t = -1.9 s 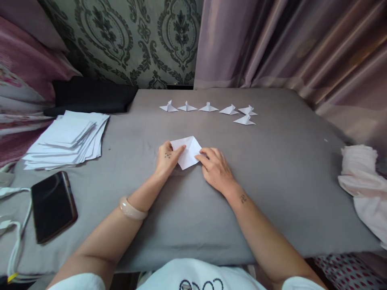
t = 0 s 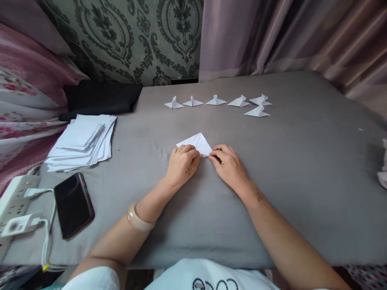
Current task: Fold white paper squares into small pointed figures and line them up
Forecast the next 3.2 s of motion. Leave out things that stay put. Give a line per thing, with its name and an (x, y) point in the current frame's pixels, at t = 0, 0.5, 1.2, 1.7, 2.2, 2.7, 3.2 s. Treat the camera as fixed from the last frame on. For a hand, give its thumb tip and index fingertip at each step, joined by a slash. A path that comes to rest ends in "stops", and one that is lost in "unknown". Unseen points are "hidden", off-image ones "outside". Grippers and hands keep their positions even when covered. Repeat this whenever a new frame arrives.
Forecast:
right hand: (212, 157)/(208, 157) (211, 153)/(209, 156) (211, 153)/(210, 155) (213, 154)/(211, 157) (213, 153)/(212, 157) (215, 153)/(217, 153) (215, 154)/(207, 154)

